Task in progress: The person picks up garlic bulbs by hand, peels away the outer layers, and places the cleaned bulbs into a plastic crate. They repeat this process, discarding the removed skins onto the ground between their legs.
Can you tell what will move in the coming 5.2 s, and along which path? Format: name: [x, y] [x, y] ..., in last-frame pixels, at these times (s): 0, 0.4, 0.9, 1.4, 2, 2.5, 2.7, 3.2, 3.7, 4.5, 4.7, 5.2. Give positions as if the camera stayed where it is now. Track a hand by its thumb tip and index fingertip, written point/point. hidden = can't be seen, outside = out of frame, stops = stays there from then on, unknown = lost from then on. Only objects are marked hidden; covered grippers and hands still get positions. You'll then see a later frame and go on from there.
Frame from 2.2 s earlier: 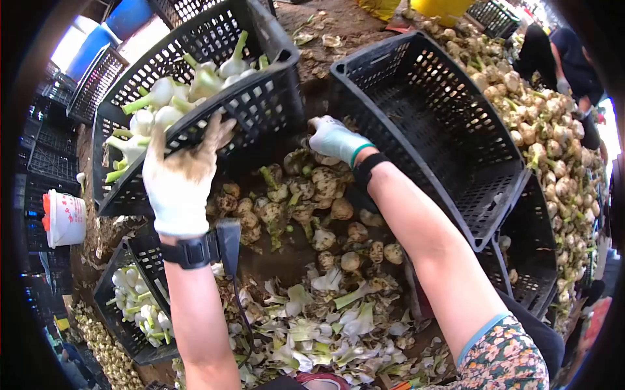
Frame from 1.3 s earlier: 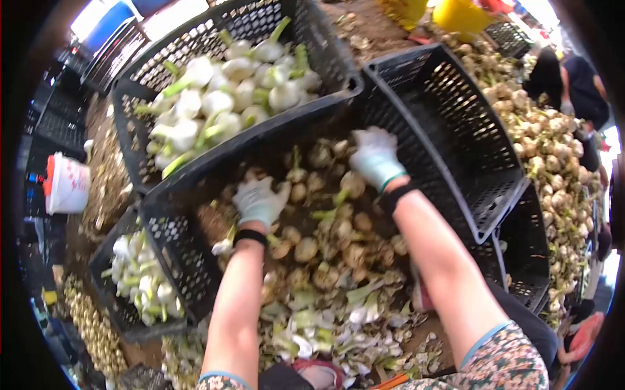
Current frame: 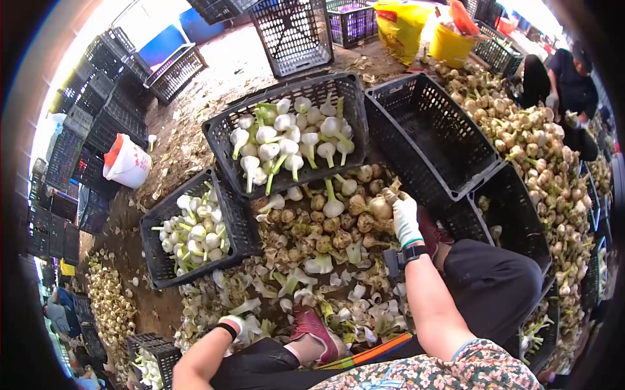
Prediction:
small white garlic bulb: [295, 194] [295, 194] [284, 206] hidden hidden hidden hidden hidden hidden hidden hidden hidden
garlic bulb with stem: hidden hidden hidden hidden hidden hidden hidden hidden [266, 218] [328, 245] [353, 287] [383, 309]
left hand: [253, 339]/[253, 328] [293, 202]/[270, 197] [290, 211]/[277, 201] [232, 147]/[198, 139] [227, 154]/[208, 149] [229, 152]/[210, 147] [307, 226]/[304, 208] [302, 197]/[293, 193] [276, 226]/[272, 213] [325, 247]/[320, 224] [355, 286]/[341, 258] [380, 320]/[369, 278]
right hand: [384, 190]/[386, 193] [330, 193]/[339, 180] [347, 191]/[344, 177] [346, 187]/[350, 175] [361, 119]/[368, 111] [365, 117]/[374, 110] [361, 187]/[368, 180] [356, 167]/[356, 161] [377, 193]/[374, 181] [346, 254]/[348, 245] [370, 285]/[365, 285] [411, 313]/[402, 299]

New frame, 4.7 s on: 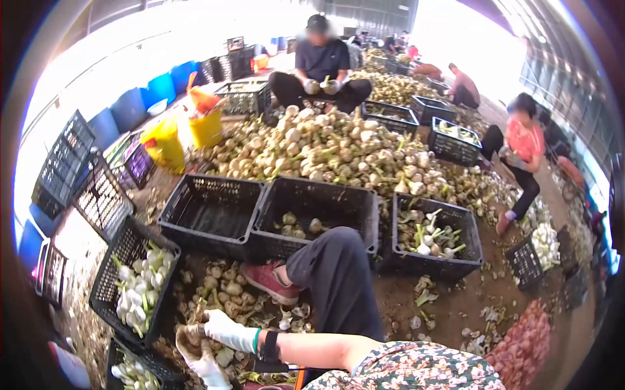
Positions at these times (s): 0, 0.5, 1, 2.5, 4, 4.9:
garlic bulb with stem: [193, 337] [193, 331] [196, 362] [209, 365] [185, 372] [197, 370]
left hand: [202, 339]/[179, 328] [191, 337]/[170, 320] [179, 377]/[182, 363] [215, 368]/[198, 361] [179, 382]/[177, 371] [184, 377]/[184, 367]
right hand: [189, 327]/[192, 331] [217, 325]/[205, 321] [207, 363]/[200, 355] [214, 359]/[195, 333] [205, 359]/[206, 352] [205, 365]/[203, 365]

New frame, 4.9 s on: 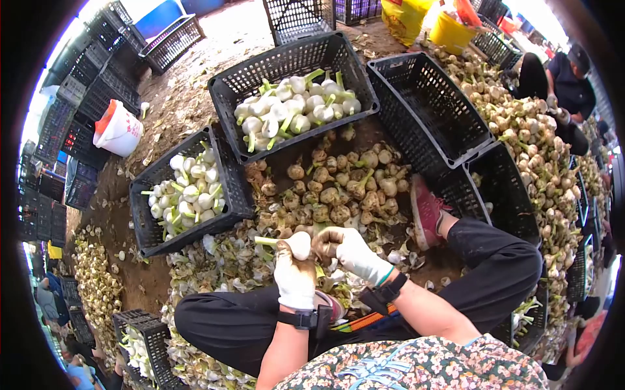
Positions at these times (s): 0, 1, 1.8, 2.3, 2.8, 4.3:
garlic bulb with stem: hidden [346, 243] [327, 291] [339, 277] [334, 279] [238, 116]
small knife: [324, 251] [366, 238] hidden hidden hidden hidden
left hand: [275, 240]/[285, 229] [354, 258]/[337, 224] [304, 298]/[309, 265] [353, 285]/[335, 251] [354, 295]/[324, 244] [233, 212]/[252, 192]
right hand: [319, 250]/[316, 248] [360, 231]/[352, 225] [356, 293]/[349, 279] [372, 267]/[368, 260] [372, 260]/[374, 240] [345, 205]/[344, 202]

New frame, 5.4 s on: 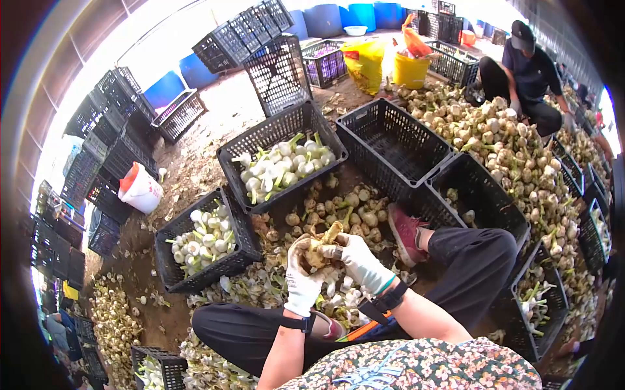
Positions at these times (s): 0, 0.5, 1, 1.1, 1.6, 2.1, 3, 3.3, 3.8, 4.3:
garlic bulb with stem: [313, 254] [314, 263] [318, 273] [319, 272] [322, 280] [320, 276] [308, 272] [308, 278] [304, 274] [259, 202]
left hand: [329, 267]/[307, 241] [317, 271]/[304, 249] [334, 274]/[313, 252] [330, 280]/[315, 254] [340, 290]/[317, 251] [335, 284]/[319, 256] [323, 274]/[308, 263] [324, 277]/[309, 268] [296, 270]/[294, 262] [235, 223]/[254, 211]
right hand: [322, 248]/[318, 241] [340, 264]/[332, 252] [341, 264]/[333, 261] [357, 245]/[351, 239] [335, 275]/[333, 270] [337, 271]/[333, 263] [329, 269]/[327, 260] [323, 281]/[317, 274] [336, 268]/[334, 259] [364, 244]/[362, 235]

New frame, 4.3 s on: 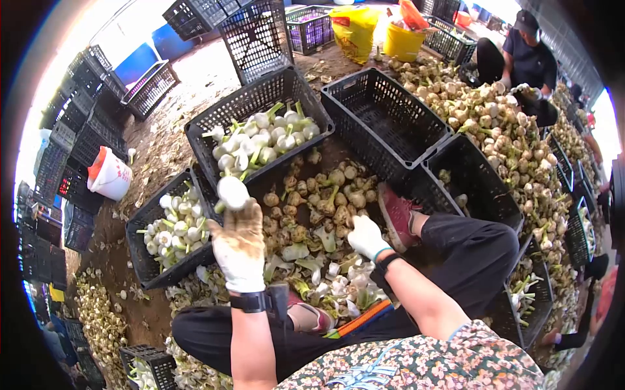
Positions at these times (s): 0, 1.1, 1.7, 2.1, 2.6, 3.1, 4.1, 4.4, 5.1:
garlic bulb with stem: hidden [308, 265] [298, 276] [301, 269] [314, 268] [326, 308] [310, 276] [312, 268] [302, 249]
small knife: hidden [320, 252] [317, 266] hidden hidden hidden hidden hidden hidden
left hand: [205, 221]/[227, 202] [321, 273]/[293, 238] [321, 285]/[282, 249] [314, 284]/[279, 243] [299, 265]/[309, 246] [320, 312]/[312, 269] [309, 267]/[292, 253] [301, 264]/[302, 254] [277, 251]/[290, 239]
right hand: [353, 231]/[351, 220] [314, 248]/[312, 234] [309, 263]/[302, 248] [328, 261]/[321, 242] [339, 259]/[323, 246] [362, 223]/[358, 214] [332, 267]/[328, 261] [342, 245]/[343, 234] [336, 234]/[336, 232]

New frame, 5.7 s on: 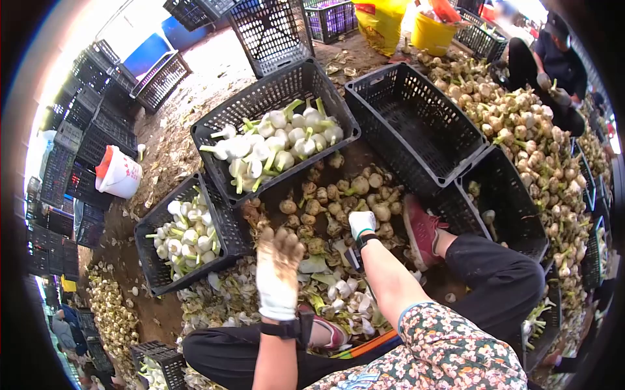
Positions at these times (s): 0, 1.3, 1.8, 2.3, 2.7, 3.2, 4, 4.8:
garlic bulb with stem: hidden [316, 320] [312, 316] [322, 317] [312, 333] [326, 332] [326, 313] [334, 292]
left hand: [264, 245]/[269, 228] [340, 330]/[302, 312] [336, 327]/[307, 305] [305, 317]/[324, 298] [327, 348]/[300, 308] [341, 340]/[325, 307] [329, 314]/[319, 305] [311, 303]/[310, 283]
right hand: [353, 218]/[353, 219] [341, 313]/[331, 295] [352, 310]/[341, 297] [350, 313]/[344, 304] [375, 280]/[369, 275] [349, 329]/[351, 319] [348, 315]/[351, 277] [355, 289]/[349, 285]

